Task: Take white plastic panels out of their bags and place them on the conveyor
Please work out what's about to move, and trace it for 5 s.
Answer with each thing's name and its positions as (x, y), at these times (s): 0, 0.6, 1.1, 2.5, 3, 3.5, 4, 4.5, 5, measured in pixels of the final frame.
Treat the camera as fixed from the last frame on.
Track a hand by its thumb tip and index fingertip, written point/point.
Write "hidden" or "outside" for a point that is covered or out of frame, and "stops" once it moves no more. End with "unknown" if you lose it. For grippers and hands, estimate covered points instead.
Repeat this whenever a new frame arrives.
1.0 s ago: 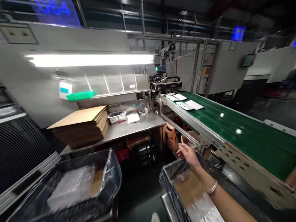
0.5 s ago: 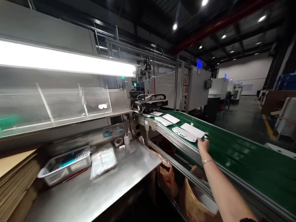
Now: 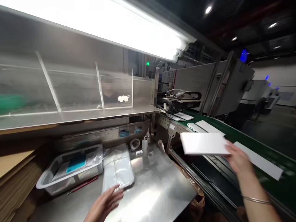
white plastic panel: (204, 144) (131, 185) (122, 182) (131, 179) (134, 173) (135, 175) (127, 187) (127, 188) (130, 185)
right hand: (222, 145)/(221, 141) (139, 152)/(135, 155) (141, 176)/(137, 172) (128, 163)/(128, 162) (136, 165)/(132, 171) unknown

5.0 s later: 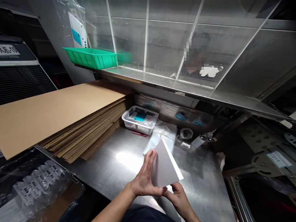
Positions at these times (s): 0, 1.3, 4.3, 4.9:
white plastic panel: (165, 165) (151, 169) (129, 149) (129, 149)
clear plastic bag: hidden (162, 147) hidden (122, 160)
left hand: (164, 191)/(155, 152) (149, 162)/(154, 166) (250, 207)/(248, 206) (155, 156)/(172, 167)
right hand: (161, 189)/(160, 186) (161, 150)/(164, 154) unknown

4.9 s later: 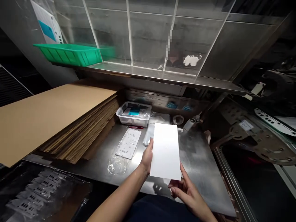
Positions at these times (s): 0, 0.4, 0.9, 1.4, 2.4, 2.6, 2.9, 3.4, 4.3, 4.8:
white plastic panel: (166, 151) (172, 147) (172, 144) (176, 145) (180, 144) (180, 146) (180, 145) (179, 145) (182, 151) (189, 149)
left hand: (156, 138)/(171, 143) (161, 136)/(176, 141) (160, 135)/(173, 137) (164, 137)/(170, 136) (170, 137)/(174, 135) (168, 137)/(173, 136) (165, 136)/(173, 137) (169, 136)/(173, 137) (178, 141)/(179, 140) (194, 156)/(185, 139)
right hand: (177, 184)/(182, 163) (183, 179)/(187, 158) (188, 169)/(190, 148) (188, 148)/(188, 138) (183, 141)/(182, 137) (181, 145)/(182, 138) (196, 140)/(192, 136) (202, 149)/(200, 148) (194, 158)/(188, 152) (198, 154)/(189, 153)

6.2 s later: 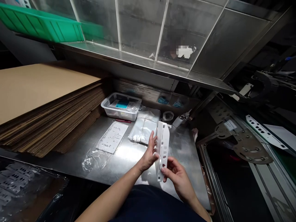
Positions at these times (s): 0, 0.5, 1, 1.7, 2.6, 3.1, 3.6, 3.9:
white plastic panel: (162, 152) (145, 139) (139, 136) (125, 146) hidden hidden (144, 148) (147, 145)
small white wiping pad: (169, 126) (169, 126) (169, 126) (169, 126) (165, 121) (183, 115) (183, 115) (181, 113)
left hand: (161, 154)/(156, 134) (146, 137)/(147, 131) (122, 128)/(137, 129) (120, 138)/(128, 139) unknown
right hand: (164, 168)/(161, 162) (169, 167)/(169, 157) (156, 175)/(152, 177) (150, 148)/(149, 147) (167, 123)/(166, 120) (183, 116)/(183, 114) (182, 115)/(182, 115) (180, 115)/(180, 113)

